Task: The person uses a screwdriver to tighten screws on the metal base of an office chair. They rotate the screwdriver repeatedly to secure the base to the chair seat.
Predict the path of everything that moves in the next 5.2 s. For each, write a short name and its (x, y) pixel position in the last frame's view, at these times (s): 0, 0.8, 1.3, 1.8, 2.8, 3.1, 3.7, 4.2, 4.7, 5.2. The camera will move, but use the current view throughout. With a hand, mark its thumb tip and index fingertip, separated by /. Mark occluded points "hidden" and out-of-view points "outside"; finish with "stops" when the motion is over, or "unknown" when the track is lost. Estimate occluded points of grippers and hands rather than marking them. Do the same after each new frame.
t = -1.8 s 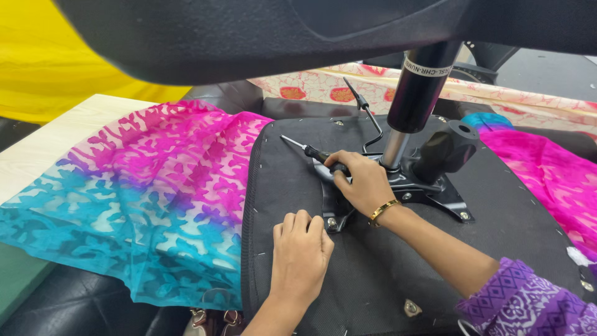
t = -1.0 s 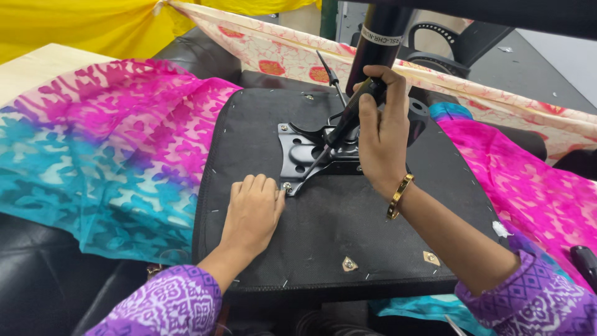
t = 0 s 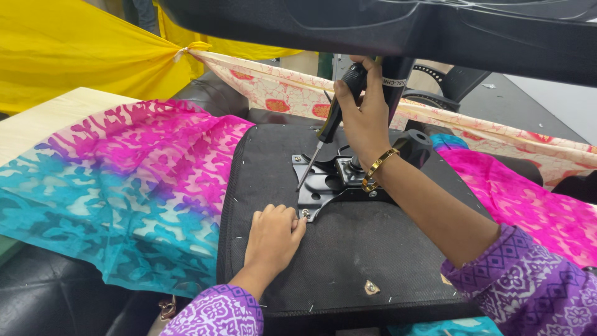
black-handled screwdriver: (332, 121) (308, 153) (314, 152) stops
left hand: (305, 219)/(293, 228) (314, 211)/(300, 211) (315, 214)/(296, 208) (313, 213)/(303, 213) (310, 210)/(305, 210) stops
right hand: (337, 86)/(352, 61) (292, 128)/(299, 93) (301, 126)/(310, 91) (303, 126)/(314, 88) (299, 129)/(308, 93) (300, 127)/(309, 92) (325, 108)/(309, 94) (330, 111)/(316, 90) (315, 107)/(314, 97) (301, 108)/(305, 98)

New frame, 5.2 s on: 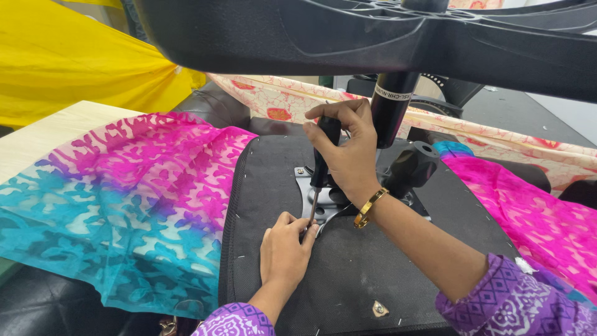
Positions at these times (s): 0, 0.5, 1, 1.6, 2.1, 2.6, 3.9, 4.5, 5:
black-handled screwdriver: (321, 166) (327, 157) (327, 158) (322, 163) (330, 157) (341, 159) (321, 162) stops
right hand: (306, 125)/(310, 114) (337, 123)/(332, 103) (334, 121)/(328, 106) (310, 126)/(316, 111) (329, 114)/(336, 105) (360, 111)/(357, 99) (312, 122)/(319, 116) (322, 128)/(307, 121) (331, 126)/(317, 122)

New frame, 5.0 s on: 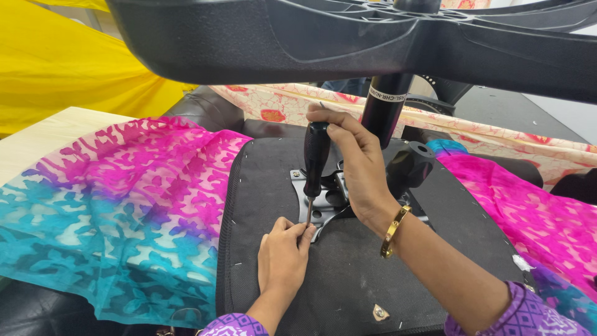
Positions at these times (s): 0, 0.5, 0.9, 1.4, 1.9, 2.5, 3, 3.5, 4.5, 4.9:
right hand: (327, 130)/(312, 125) (321, 126)/(315, 120) (327, 122)/(316, 121) (331, 127)/(324, 121) (325, 127)/(312, 118) (315, 134)/(324, 122) (317, 142)/(318, 122) (317, 139)/(326, 121) (317, 141)/(319, 125) (350, 151)/(342, 111)

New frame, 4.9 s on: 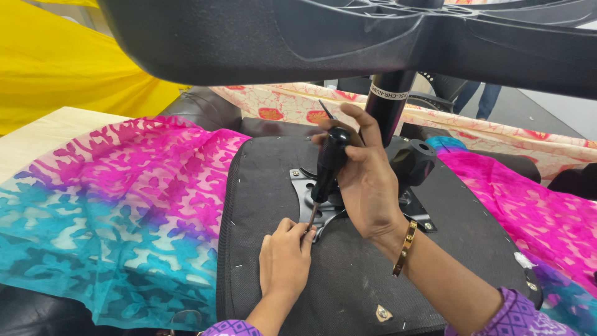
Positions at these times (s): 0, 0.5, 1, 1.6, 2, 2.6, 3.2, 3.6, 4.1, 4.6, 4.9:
black-handled screwdriver: (326, 175) (324, 170) (330, 172) (325, 171) (329, 168) (316, 172) (337, 170) (327, 173) (325, 174) stops
right hand: (351, 153)/(343, 112) (333, 126)/(326, 117) (321, 134)/(321, 132) (316, 126)/(313, 123) (342, 117)/(339, 110) (319, 130)/(320, 123) (357, 127)/(356, 119) (324, 134)/(341, 124) (321, 138)/(321, 114) (321, 149)/(317, 114) (307, 144)/(317, 127)

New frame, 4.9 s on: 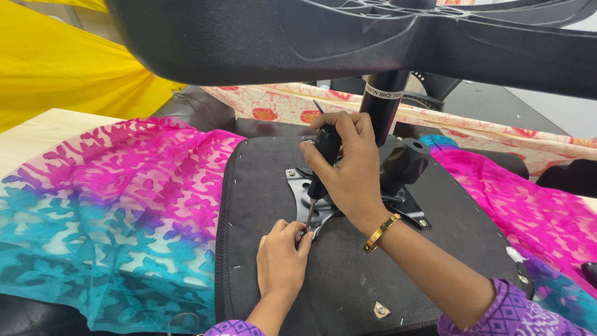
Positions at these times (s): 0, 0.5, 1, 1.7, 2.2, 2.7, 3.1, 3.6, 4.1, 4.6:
black-handled screwdriver: (319, 175) (315, 177) (316, 175) (330, 169) (325, 173) (321, 174) (321, 168) (322, 174) (318, 175) (320, 178)
left hand: (310, 236)/(303, 231) (310, 237)/(304, 234) (309, 236)/(305, 232) (307, 235)/(302, 229) (306, 235)/(302, 229) (306, 235)/(302, 229) (306, 236)/(301, 228) (308, 236)/(304, 229) (307, 236)/(303, 228) (304, 241)/(296, 219)
right hand: (304, 144)/(314, 127) (302, 145)/(306, 133) (308, 139)/(311, 123) (353, 115)/(339, 107) (324, 130)/(336, 121) (335, 133)/(318, 120) (331, 127)/(317, 118) (316, 134)/(318, 132) (306, 139)/(317, 138) (306, 144)/(315, 138)

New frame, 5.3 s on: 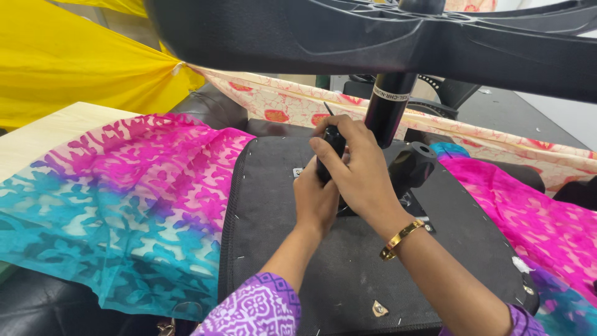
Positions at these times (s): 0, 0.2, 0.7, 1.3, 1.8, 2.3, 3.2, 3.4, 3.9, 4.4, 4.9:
left hand: (344, 163)/(340, 164) (350, 164)/(344, 178) (361, 162)/(355, 175) (358, 164)/(347, 159) (347, 154)/(351, 156) (336, 160)/(333, 164) (353, 157)/(340, 165) (351, 155)/(344, 176) (361, 167)/(342, 165) (353, 165)/(352, 172) (344, 165)/(339, 178)
right hand: (316, 146)/(320, 137) (328, 138)/(321, 120) (327, 148)/(335, 136) (324, 144)/(328, 131) (324, 144)/(318, 116) (303, 155)/(316, 130) (324, 149)/(331, 130) (318, 146)/(333, 127) (334, 135)/(331, 120) (323, 146)/(328, 129) (321, 146)/(320, 129)

